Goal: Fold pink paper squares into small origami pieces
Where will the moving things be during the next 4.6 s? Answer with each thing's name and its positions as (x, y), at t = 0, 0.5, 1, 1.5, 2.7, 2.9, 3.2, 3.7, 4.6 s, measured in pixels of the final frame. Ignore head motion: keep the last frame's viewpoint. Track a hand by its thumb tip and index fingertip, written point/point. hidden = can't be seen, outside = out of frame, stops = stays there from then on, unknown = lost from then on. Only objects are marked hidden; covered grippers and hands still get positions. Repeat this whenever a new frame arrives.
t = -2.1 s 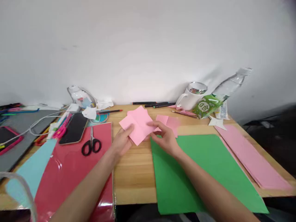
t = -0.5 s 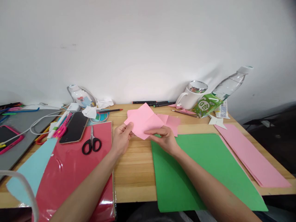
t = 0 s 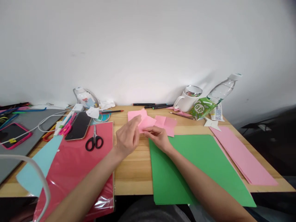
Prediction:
creased pink origami paper square: (146, 122) (144, 126) (149, 144) (161, 148) (157, 144) stops
left hand: (139, 129)/(142, 120) (137, 120)/(140, 111) (135, 161)/(142, 149) (156, 164)/(161, 157) (157, 166)/(157, 158) (158, 168)/(158, 158) (160, 173)/(161, 162) (161, 174)/(163, 164) (161, 175)/(163, 163)
right hand: (144, 133)/(142, 131) (143, 135)/(141, 133) (155, 156)/(152, 154) (167, 164)/(164, 158) (162, 155)/(164, 159) (162, 156)/(161, 155) (164, 154)/(163, 152) (165, 154)/(160, 155) (165, 156)/(159, 153)

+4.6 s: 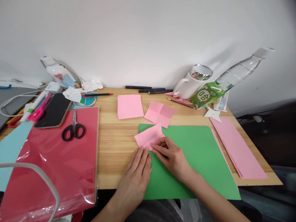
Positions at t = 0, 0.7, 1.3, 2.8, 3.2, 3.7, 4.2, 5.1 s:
creased pink origami paper square: (150, 138) (150, 137) (150, 138) (152, 140) (151, 139) (151, 139) (152, 141) (158, 146)
left hand: (149, 169)/(152, 157) (150, 169)/(152, 157) (152, 166)/(151, 153) (147, 163)/(152, 152) (144, 162)/(149, 151) (144, 161)/(143, 147) (148, 168)/(154, 156) (154, 162)/(154, 153)
right hand: (156, 150)/(149, 146) (156, 150)/(149, 146) (155, 150)/(149, 147) (168, 159)/(166, 160) (162, 160)/(155, 154) (161, 159)/(156, 156) (170, 147)/(164, 140) (174, 169)/(163, 162)

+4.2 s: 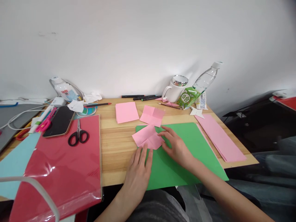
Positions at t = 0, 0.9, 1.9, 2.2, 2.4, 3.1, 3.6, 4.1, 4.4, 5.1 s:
creased pink origami paper square: (148, 138) (153, 141) (152, 138) (152, 137) (151, 137) (151, 138) (151, 138) (153, 137) stops
left hand: (147, 162)/(151, 151) (151, 155)/(151, 149) (150, 161)/(153, 150) (150, 161)/(152, 151) (149, 161)/(151, 151) (149, 160)/(152, 149) (150, 160)/(151, 149) (149, 160)/(151, 150) (149, 160)/(151, 150) (151, 162)/(151, 150)
right hand: (163, 141)/(158, 136) (167, 157)/(158, 153) (157, 144)/(157, 147) (156, 143)/(157, 145) (156, 142)/(156, 144) (156, 142)/(156, 144) (156, 142)/(155, 142) (157, 155)/(152, 145) stops

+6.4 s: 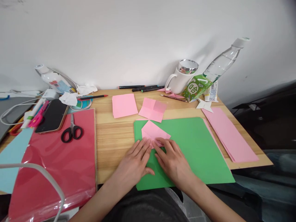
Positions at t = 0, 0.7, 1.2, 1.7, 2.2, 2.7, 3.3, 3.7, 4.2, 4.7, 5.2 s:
creased pink origami paper square: (153, 134) (153, 135) (153, 136) (154, 136) (153, 135) (152, 146) (152, 143) stops
left hand: (156, 174)/(152, 146) (155, 175)/(151, 148) (155, 177)/(153, 150) (157, 177)/(153, 149) (150, 167)/(144, 144) (147, 166)/(146, 149) (148, 166)/(149, 149) (149, 169)/(150, 153) stops
right hand: (157, 153)/(152, 143) (161, 153)/(162, 152) (163, 154)/(160, 152) (167, 138)/(165, 137) (167, 138)/(156, 136) (156, 158)/(155, 160) (154, 146)/(154, 147) (154, 150)/(154, 148) (155, 147)/(155, 144) stops

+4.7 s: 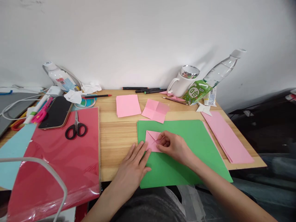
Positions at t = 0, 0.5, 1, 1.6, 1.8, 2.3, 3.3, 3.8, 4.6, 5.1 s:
creased pink origami paper square: (154, 141) (154, 141) (154, 141) (154, 141) (154, 141) (154, 141) (156, 141) (158, 142) (156, 143) (155, 148)
left hand: (151, 168)/(151, 152) (151, 167)/(152, 152) (151, 167)/(151, 151) (152, 166)/(151, 150) (154, 167)/(151, 151) (155, 168)/(153, 151) (157, 169)/(152, 152) (155, 168)/(152, 151) (145, 155)/(151, 150) (150, 159)/(156, 154)
right hand: (158, 146)/(158, 142) (159, 146)/(158, 142) (159, 145)/(159, 142) (160, 146)/(159, 143) (160, 146)/(159, 144) (159, 144)/(159, 146) (159, 158)/(157, 158) (180, 148)/(176, 145) (171, 158)/(162, 156) (173, 157)/(162, 152)

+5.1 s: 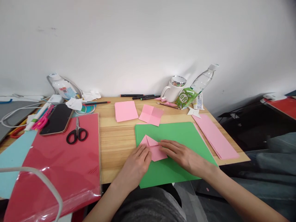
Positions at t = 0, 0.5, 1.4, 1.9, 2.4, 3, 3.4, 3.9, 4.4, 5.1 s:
left hand: (149, 158)/(154, 154) (142, 153)/(149, 149) (149, 165)/(151, 154) (150, 176)/(151, 155) (151, 174)/(151, 156) (152, 172)/(152, 155) (153, 170)/(152, 156) (153, 172)/(155, 155) (153, 174)/(155, 156) (155, 178)/(154, 155)
right hand: (169, 156)/(159, 151) (157, 162)/(157, 164) (156, 148)/(156, 152) (157, 149)/(156, 151) (156, 148)/(155, 151) (157, 149)/(155, 151) (156, 147)/(154, 149) (160, 153)/(154, 152) (167, 157)/(159, 152) (167, 162)/(157, 154)

